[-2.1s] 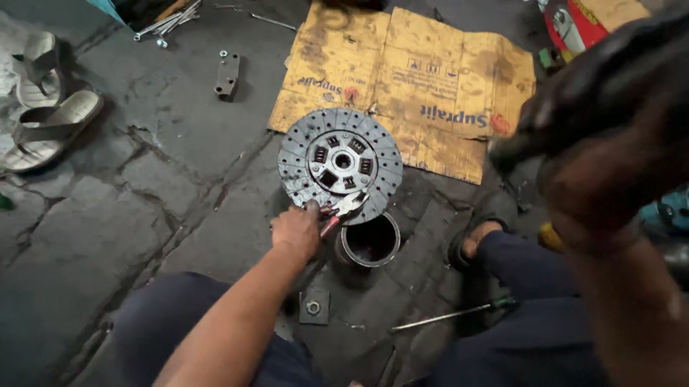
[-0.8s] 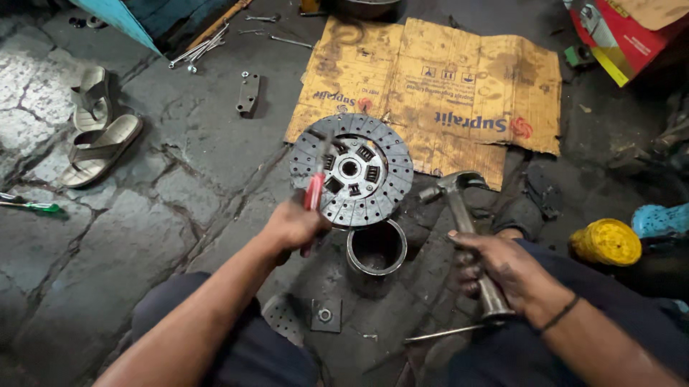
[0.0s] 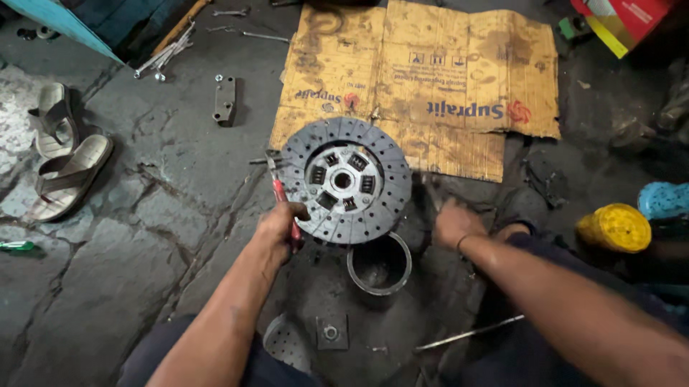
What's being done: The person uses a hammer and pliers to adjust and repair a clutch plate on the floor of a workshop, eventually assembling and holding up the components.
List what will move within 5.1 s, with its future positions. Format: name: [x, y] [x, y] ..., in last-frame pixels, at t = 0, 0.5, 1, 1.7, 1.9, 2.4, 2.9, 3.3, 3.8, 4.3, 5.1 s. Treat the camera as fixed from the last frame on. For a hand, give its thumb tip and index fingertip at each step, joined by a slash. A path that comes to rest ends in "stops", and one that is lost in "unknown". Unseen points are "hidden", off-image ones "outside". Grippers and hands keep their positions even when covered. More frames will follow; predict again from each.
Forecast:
steel claw hammer: [435, 202] [420, 243] stops
red-handled pliers: [281, 196] [288, 190] [243, 167] [258, 163] [262, 169] [265, 167] [259, 164] [257, 170] [259, 165] [270, 158] [258, 178]
thin metal punch: [269, 160] [274, 156] [216, 131] [234, 126] [237, 131] [242, 124] [234, 123] [233, 131] [237, 123] [257, 101] [231, 147]
perforated clutch friction ring: [344, 181] [357, 174] [508, 86] [465, 131] [436, 149] [412, 160] [437, 152] [435, 162] [423, 159] [409, 167] [377, 166]
left hand: [306, 212]/[300, 216] [313, 201]/[312, 208] [271, 164]/[268, 171] [286, 171]/[283, 170] [290, 175]/[288, 176] [291, 179]/[291, 173] [286, 174]/[292, 168] [285, 178]/[292, 170] [287, 178]/[295, 170] [295, 180]/[299, 167] [295, 178]/[290, 186]
right hand: [439, 228]/[454, 208] [410, 154]/[402, 166] [542, 79]/[518, 81] [543, 89]/[508, 117] [530, 92]/[492, 115] [484, 121]/[460, 139] [467, 198]/[434, 176] [406, 264]/[418, 196] [409, 256]/[412, 207] [410, 257]/[399, 222] [422, 172]/[439, 142]

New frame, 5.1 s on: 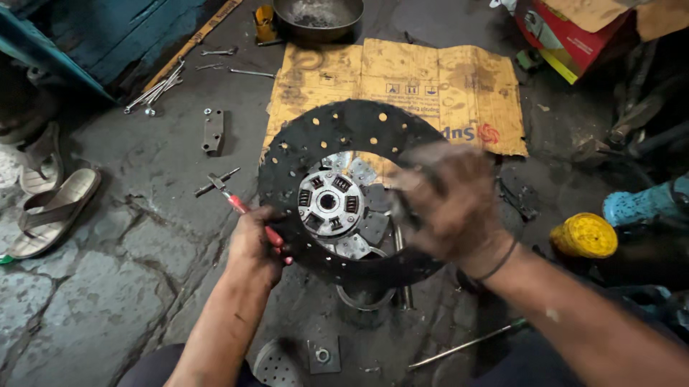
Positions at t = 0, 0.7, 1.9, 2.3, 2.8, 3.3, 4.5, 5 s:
red-handled pliers: [243, 211] [251, 205] [242, 203] [236, 209] [230, 211] [234, 203] [231, 196] [232, 191]
thin metal punch: [216, 183] [227, 168] [210, 167] [209, 173] [203, 176] [202, 161] [201, 145] [197, 142]
perforated clutch friction ring: [353, 193] [374, 209] [365, 206] [361, 211] [362, 221] [340, 234] [375, 208] [369, 210]
left hand: [279, 209]/[274, 216] [285, 210]/[279, 217] [277, 207]/[275, 213] [268, 208]/[262, 212] [258, 208]/[247, 219] [260, 207]/[270, 206] [267, 220]/[262, 208] [273, 222]/[269, 196]
right hand: [391, 197]/[403, 170] [434, 152]/[425, 157] [419, 167]/[420, 148] [423, 175]/[418, 158] [428, 172]/[417, 178] [391, 347]/[372, 267] [389, 315]/[376, 260] [386, 316]/[374, 265]

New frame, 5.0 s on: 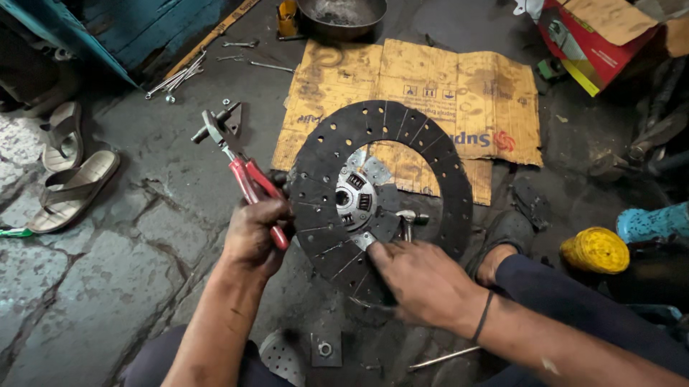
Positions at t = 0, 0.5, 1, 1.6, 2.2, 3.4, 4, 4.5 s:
red-handled pliers: [247, 174] [250, 179] [247, 167] [244, 166] [249, 153] [238, 159] [240, 160] [256, 166]
thin metal punch: [215, 123] [219, 131] [229, 112] [221, 112] [221, 101] [202, 108] [209, 108] [231, 108]
perforated clutch friction ring: [381, 202] [379, 217] [407, 208] [526, 161] [425, 141] [378, 223] [360, 186] [416, 153]
left hand: [285, 207]/[282, 182] [288, 203]/[280, 190] [288, 195]/[276, 184] [279, 189]/[283, 185] [292, 180]/[289, 177] [278, 178]/[271, 168] [281, 176]/[281, 173] [291, 188]/[290, 178]
right hand: [392, 308]/[383, 256] [395, 308]/[376, 249] [436, 278]/[416, 245] [510, 221]/[501, 189] [430, 226]/[411, 182] [401, 283]/[379, 249] [382, 217]/[375, 191] [503, 136]/[461, 142]

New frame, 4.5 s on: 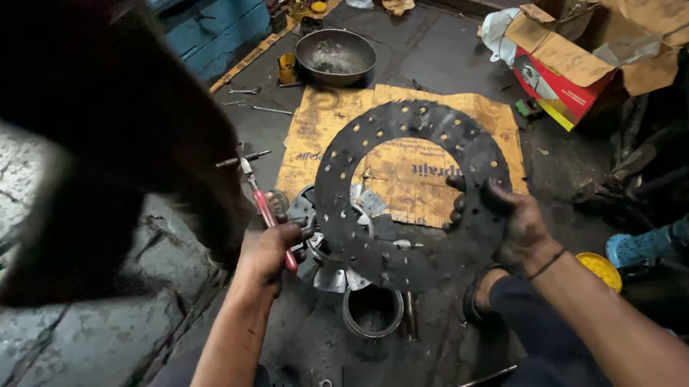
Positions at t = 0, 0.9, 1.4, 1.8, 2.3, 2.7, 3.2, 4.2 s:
red-handled pliers: [264, 210] [270, 211] [286, 209] [274, 208] [256, 207] [265, 206] [292, 211] [351, 254]
thin metal punch: [243, 158] [259, 161] [281, 161] [270, 161] [257, 166] [268, 164] [295, 164] [375, 200]
perforated clutch friction ring: [412, 193] [377, 226] [440, 203] [478, 213] [519, 224] [548, 231] stops
left hand: [296, 230]/[295, 219] [300, 235]/[290, 232] [301, 231]/[299, 231] [286, 230]/[284, 226] [274, 234]/[270, 223] [280, 236]/[276, 227] [304, 244]/[297, 241] [344, 293]/[354, 262]
right hand: [490, 180]/[453, 185] [438, 224]/[438, 224] [510, 176]/[497, 179] [589, 248]/[584, 249] [604, 246]/[602, 248] [502, 346]/[501, 355] [577, 273]/[576, 272] [391, 202]/[383, 189]

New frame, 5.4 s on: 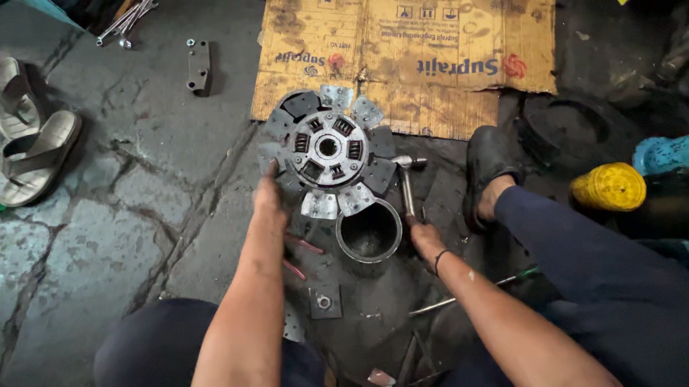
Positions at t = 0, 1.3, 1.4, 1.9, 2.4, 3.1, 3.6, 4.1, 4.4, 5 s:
steel claw hammer: [408, 199] [421, 229] [420, 233] [419, 236] [423, 238] [426, 213] [421, 205] [413, 225] [413, 201] [431, 196]
clutch plate hub with springs: [327, 148] [335, 196] [341, 195] [332, 196] [333, 199] [329, 214] [333, 218] [331, 216] [333, 216] [338, 229]
left hand: [274, 164]/[284, 172] [296, 221]/[302, 220] [305, 223]/[310, 222] [263, 220]/[298, 218] [249, 183]/[282, 196] [290, 200]/[265, 225] [292, 205]/[266, 236] [291, 207]/[267, 233] [292, 208]/[270, 236] [298, 213]/[272, 236]
right hand: [410, 215]/[411, 233] [425, 254]/[444, 273] [425, 250]/[437, 273] [427, 249]/[444, 275] [428, 255]/[451, 281] [434, 236]/[441, 255] [428, 227]/[436, 246] [421, 240]/[429, 261] [425, 223]/[435, 248] [427, 232]/[432, 223]

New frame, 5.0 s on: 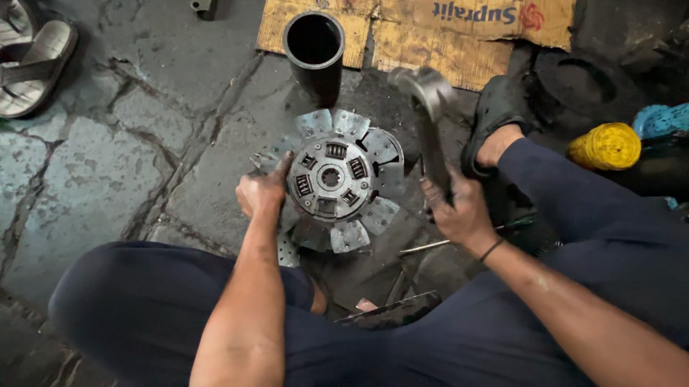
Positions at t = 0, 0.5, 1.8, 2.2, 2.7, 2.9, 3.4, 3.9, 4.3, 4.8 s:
steel claw hammer: [433, 145] [440, 156] [442, 147] [417, 177] [427, 165] [421, 167] [446, 158] [432, 171] [436, 197] [441, 217]
clutch plate hub with springs: [331, 177] [332, 176] [332, 179] [331, 176] [333, 179] [332, 180] [333, 181] [331, 178] [316, 174] [324, 168]
left hand: [289, 156]/[261, 179] [290, 153]/[259, 177] [292, 155]/[259, 176] [292, 151]/[258, 174] [292, 157]/[267, 186] [293, 157]/[268, 187] [293, 156]/[261, 182] [289, 159]/[258, 185] [276, 150]/[254, 162] [289, 141]/[259, 163]
right hand: [424, 184]/[429, 176] [431, 190]/[437, 185] [432, 188]/[440, 192] [422, 198]/[434, 211] [428, 182]/[437, 201] [424, 190]/[430, 207] [430, 194]/[440, 195] [427, 192]/[435, 208] [431, 221]/[444, 210] [345, 283]/[348, 268]

